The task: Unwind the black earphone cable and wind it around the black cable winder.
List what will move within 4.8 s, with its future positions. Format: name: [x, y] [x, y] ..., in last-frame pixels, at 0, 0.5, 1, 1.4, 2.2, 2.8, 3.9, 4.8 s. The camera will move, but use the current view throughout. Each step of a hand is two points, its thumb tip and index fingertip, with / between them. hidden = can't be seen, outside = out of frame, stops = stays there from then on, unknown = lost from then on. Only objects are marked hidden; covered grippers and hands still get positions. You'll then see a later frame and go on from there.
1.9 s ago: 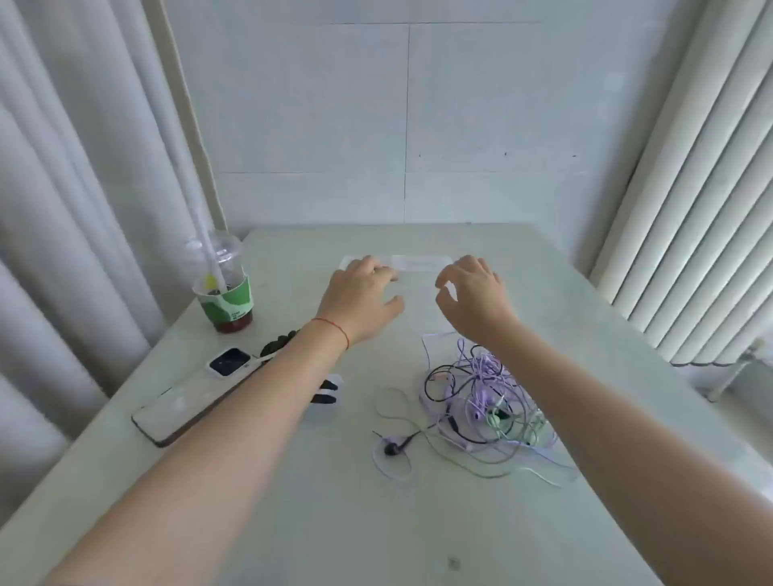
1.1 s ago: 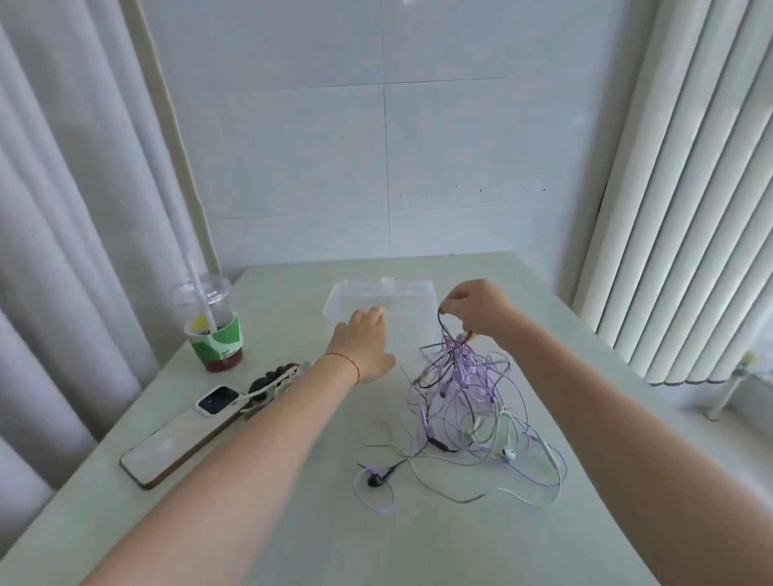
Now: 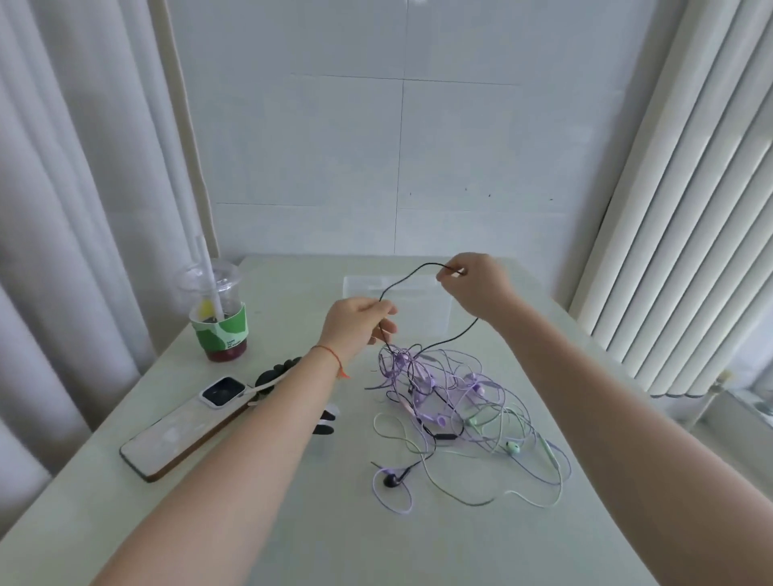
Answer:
black earphones: [423, 356] [426, 368] [422, 367] [436, 369] [421, 363] [404, 360] [403, 361] [410, 342]
tangle of purple and green earphones: [453, 401] [438, 399] [434, 397] [437, 399] [434, 395] [429, 391] [428, 398] [431, 391]
left hand: [387, 304]/[395, 315] [388, 317]/[397, 313] [399, 327]/[402, 321] [392, 310]/[398, 315] [411, 304]/[415, 313] [375, 303]/[377, 309] [387, 321]/[389, 327] [393, 339]/[394, 342]
right hand: [447, 275]/[440, 278] [460, 287]/[459, 277] [424, 290]/[420, 293] [441, 294]/[436, 300] [414, 309]/[405, 307] [456, 319]/[455, 329] [461, 302]/[456, 281] [451, 279]/[435, 277]

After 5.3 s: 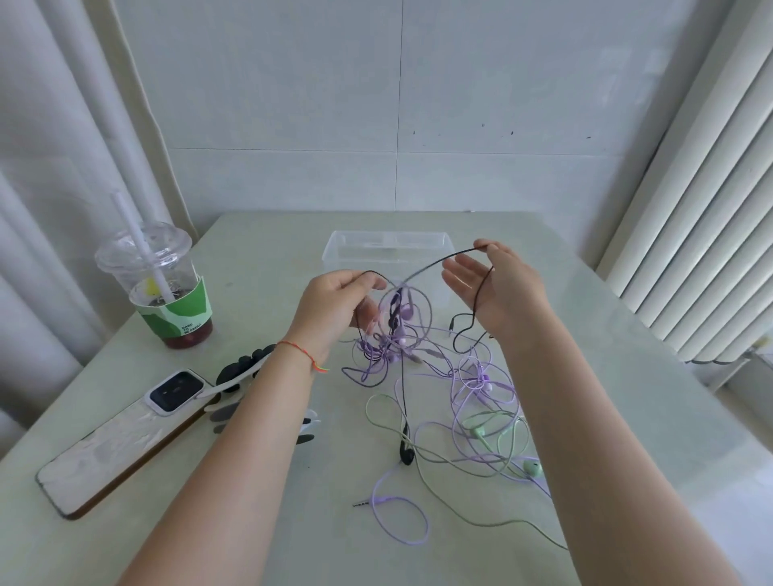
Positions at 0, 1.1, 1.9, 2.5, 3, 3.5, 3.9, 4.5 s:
black earphones: [405, 314] [421, 314] [415, 328] [416, 320] [422, 306] [413, 313] [426, 306] [425, 303]
left hand: [369, 279]/[381, 290] [405, 327]/[401, 333] [409, 303]/[405, 312] [388, 315]/[394, 316] [366, 288]/[368, 279] [401, 299]/[387, 306] [312, 241]/[315, 265] [411, 329]/[420, 321]
right hand: [488, 254]/[473, 247] [489, 257]/[482, 251] [420, 298]/[395, 293] [459, 259]/[434, 261] [465, 252]/[453, 260] [447, 255]/[437, 266] [486, 269]/[468, 275] [454, 235]/[438, 237]

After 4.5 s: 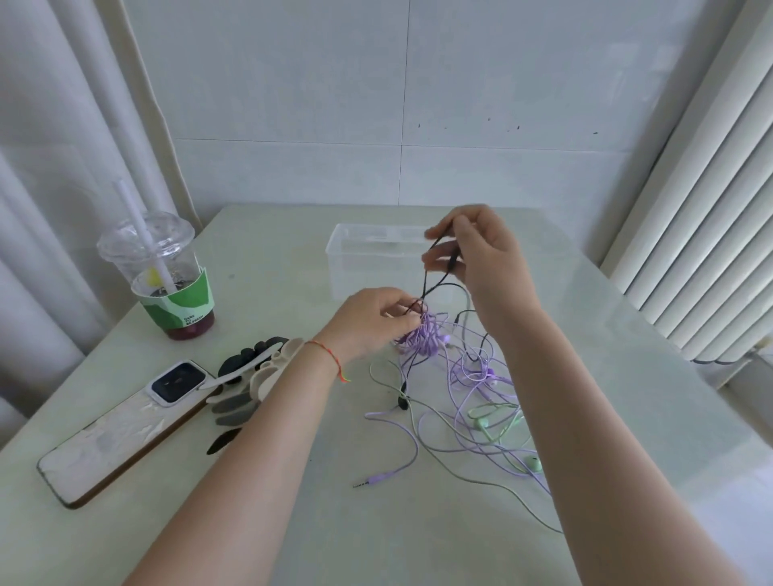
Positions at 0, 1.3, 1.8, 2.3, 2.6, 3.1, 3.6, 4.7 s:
black earphones: [429, 296] [416, 282] [426, 308] [424, 325] [429, 311] [448, 289] [440, 296] [422, 326]
tangle of purple and green earphones: [452, 375] [437, 388] [437, 387] [436, 387] [448, 379] [463, 363] [454, 371] [444, 374]
left hand: [414, 323]/[423, 315] [361, 269]/[365, 301] [386, 293]/[398, 305] [395, 291]/[402, 302] [390, 313]/[402, 312] [407, 307]/[399, 340] [421, 323]/[423, 306] [400, 290]/[396, 299]
right hand: [459, 227]/[444, 230] [501, 228]/[471, 256] [488, 267]/[467, 254] [420, 299]/[408, 296] [439, 270]/[435, 274] [463, 227]/[456, 230] [438, 228]/[430, 237] [445, 296]/[419, 300]

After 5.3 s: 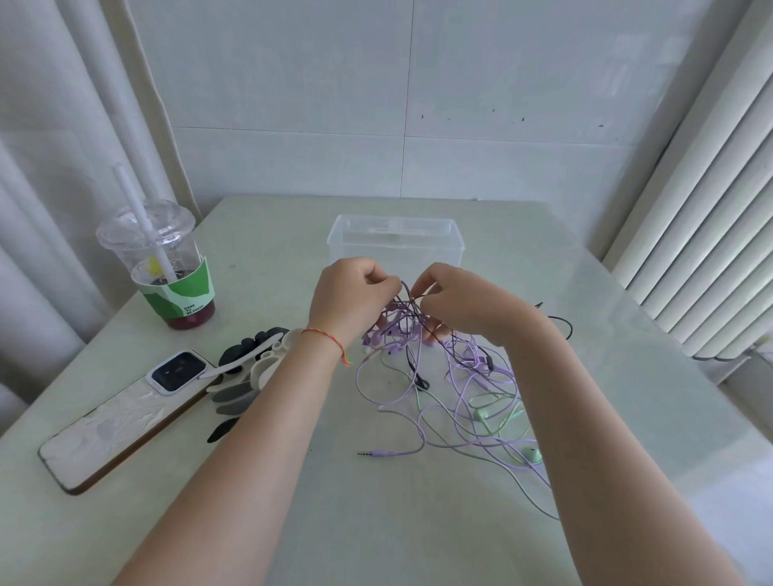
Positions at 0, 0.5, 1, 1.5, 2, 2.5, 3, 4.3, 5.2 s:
black earphones: [423, 317] [424, 321] [449, 290] [443, 304] [444, 287] [442, 294] [442, 291] [423, 303] [442, 288]
tangle of purple and green earphones: [442, 365] [444, 366] [454, 353] [452, 364] [452, 359] [445, 364] [446, 360] [438, 361] [442, 366]
left hand: [394, 281]/[389, 294] [378, 291]/[384, 292] [431, 316]/[425, 289] [361, 295]/[392, 288] [415, 315]/[412, 302] [418, 304]/[416, 285] [414, 297]/[412, 290] [399, 278]/[401, 281] [402, 312]/[415, 304]
right hand: [435, 302]/[417, 297] [425, 310]/[423, 300] [446, 231]/[442, 234] [461, 260]/[454, 270] [461, 218]/[457, 223] [450, 232]/[444, 236] [464, 233]/[456, 233] [418, 274]/[418, 283] [464, 228]/[456, 230]

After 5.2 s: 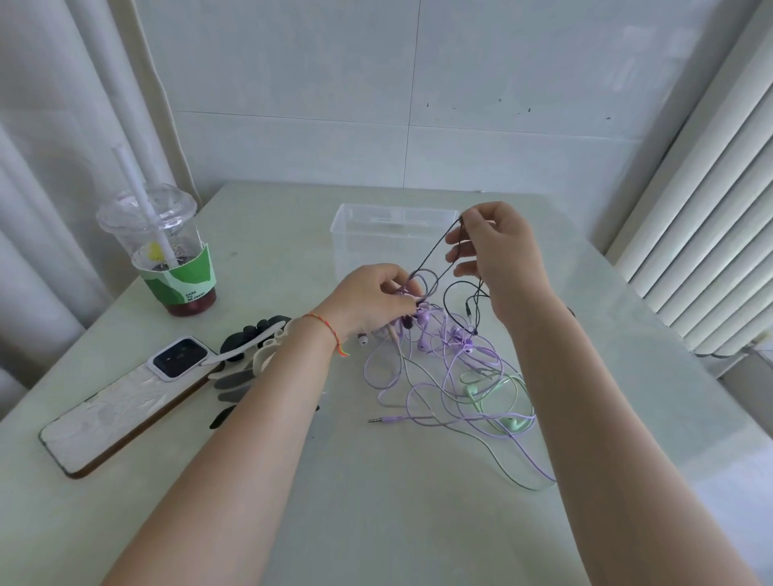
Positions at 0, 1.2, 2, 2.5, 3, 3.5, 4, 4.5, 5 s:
black earphones: [447, 278] [442, 301] [432, 294] [463, 302] [452, 307] [458, 302] [456, 298] [453, 294] [455, 291]
left hand: [406, 302]/[419, 294] [408, 306]/[414, 298] [406, 297]/[414, 296] [409, 316]/[404, 293] [401, 297]/[408, 293] [377, 285]/[388, 276] [414, 290]/[419, 276] [396, 299]/[396, 278] [422, 308]/[417, 280]
right hand: [471, 218]/[463, 219] [428, 268]/[436, 274] [426, 261]/[428, 263] [445, 269]/[449, 275] [426, 293]/[430, 266] [464, 259]/[458, 263] [451, 227]/[445, 229] [461, 222]/[457, 225] [466, 217]/[458, 215]

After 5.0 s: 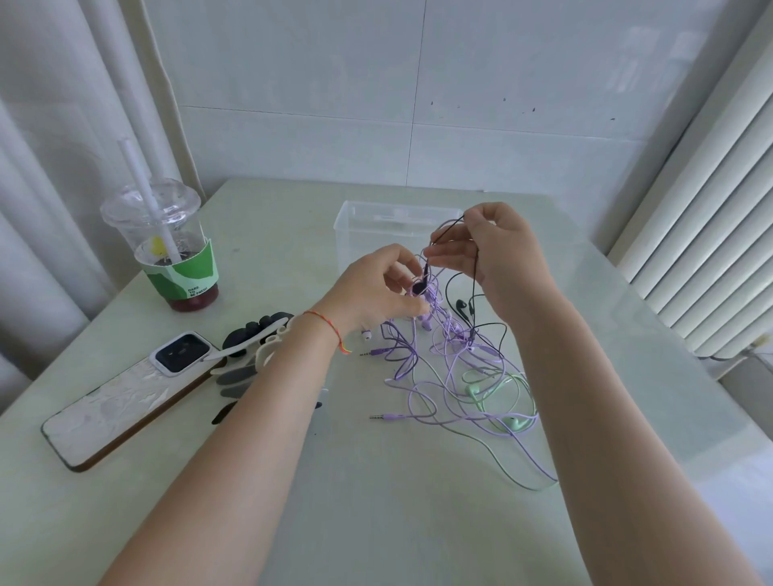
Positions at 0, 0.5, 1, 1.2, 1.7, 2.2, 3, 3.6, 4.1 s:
black earphones: [459, 290] [465, 300] [463, 304] [462, 305] [462, 306] [464, 305] [463, 309] [463, 311] [457, 303]
left hand: [426, 306]/[421, 278] [418, 283]/[422, 272] [410, 271]/[428, 271] [423, 271]/[422, 276] [417, 284]/[425, 265] [412, 283]/[415, 278] [407, 286]/[416, 283] [408, 288]/[404, 288] [415, 285]/[402, 285]
right hand: [471, 215]/[463, 214] [476, 242]/[460, 246] [443, 272]/[437, 271] [436, 268]/[433, 268] [435, 267]/[433, 275] [434, 261]/[428, 262] [431, 276]/[428, 280] [433, 276]/[427, 280] [435, 276]/[443, 271]

